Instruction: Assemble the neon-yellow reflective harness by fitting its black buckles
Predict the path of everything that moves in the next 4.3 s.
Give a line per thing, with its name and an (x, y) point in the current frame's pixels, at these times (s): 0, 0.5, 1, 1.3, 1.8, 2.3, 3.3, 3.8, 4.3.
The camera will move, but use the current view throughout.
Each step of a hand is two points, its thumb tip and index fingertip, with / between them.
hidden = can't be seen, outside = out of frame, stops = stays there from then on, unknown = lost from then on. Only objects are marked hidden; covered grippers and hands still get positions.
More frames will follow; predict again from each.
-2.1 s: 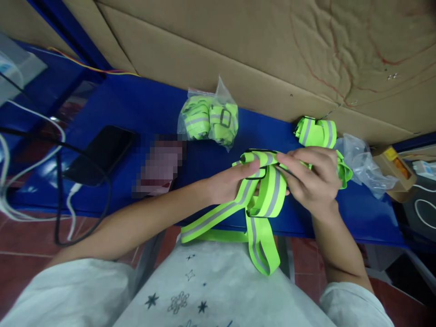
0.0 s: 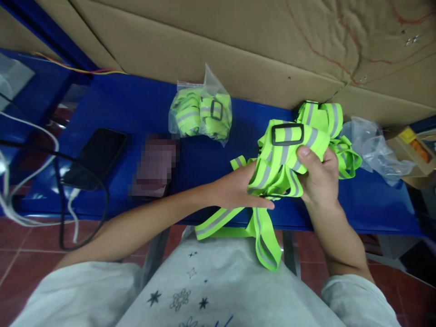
neon-yellow reflective harness with black buckles: (276, 173) (273, 177) (269, 188) (265, 181) (269, 175) (281, 170) (293, 152) (275, 162) (258, 171)
left hand: (277, 208)/(283, 167) (278, 199)/(279, 178) (281, 215)/(276, 204) (263, 173)/(282, 168) (279, 178)/(279, 165) (274, 216)/(284, 200) (277, 195)/(274, 172) (267, 180)/(265, 181) (265, 167)/(262, 167)
right hand: (299, 148)/(296, 144) (286, 163)/(296, 148) (278, 188)/(289, 168) (279, 180)/(270, 169) (282, 188)/(281, 138) (296, 157)/(305, 144) (323, 129)/(335, 119) (292, 135)/(298, 125) (291, 132)/(284, 125)

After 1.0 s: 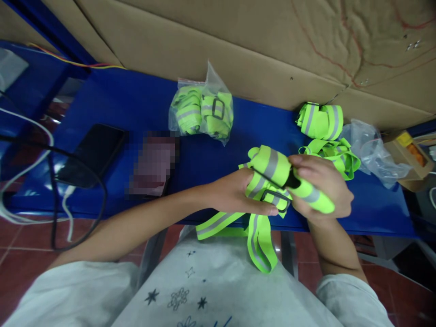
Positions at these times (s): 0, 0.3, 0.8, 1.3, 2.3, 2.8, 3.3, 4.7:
neon-yellow reflective harness with black buckles: (271, 189) (267, 182) (271, 176) (283, 170) (294, 153) (276, 162) (259, 171) (255, 177)
left hand: (282, 217)/(277, 205) (267, 173)/(284, 169) (281, 179)/(281, 166) (276, 217)/(284, 201) (278, 196)/(275, 172) (269, 181)/(266, 181) (266, 167)/(262, 167) (259, 178)/(263, 173)
right hand: (279, 188)/(292, 169) (281, 181)/(272, 170) (284, 189)/(284, 138) (298, 158)/(307, 145) (325, 131)/(338, 121) (294, 136)/(300, 126) (293, 132)/(286, 125) (289, 163)/(289, 153)

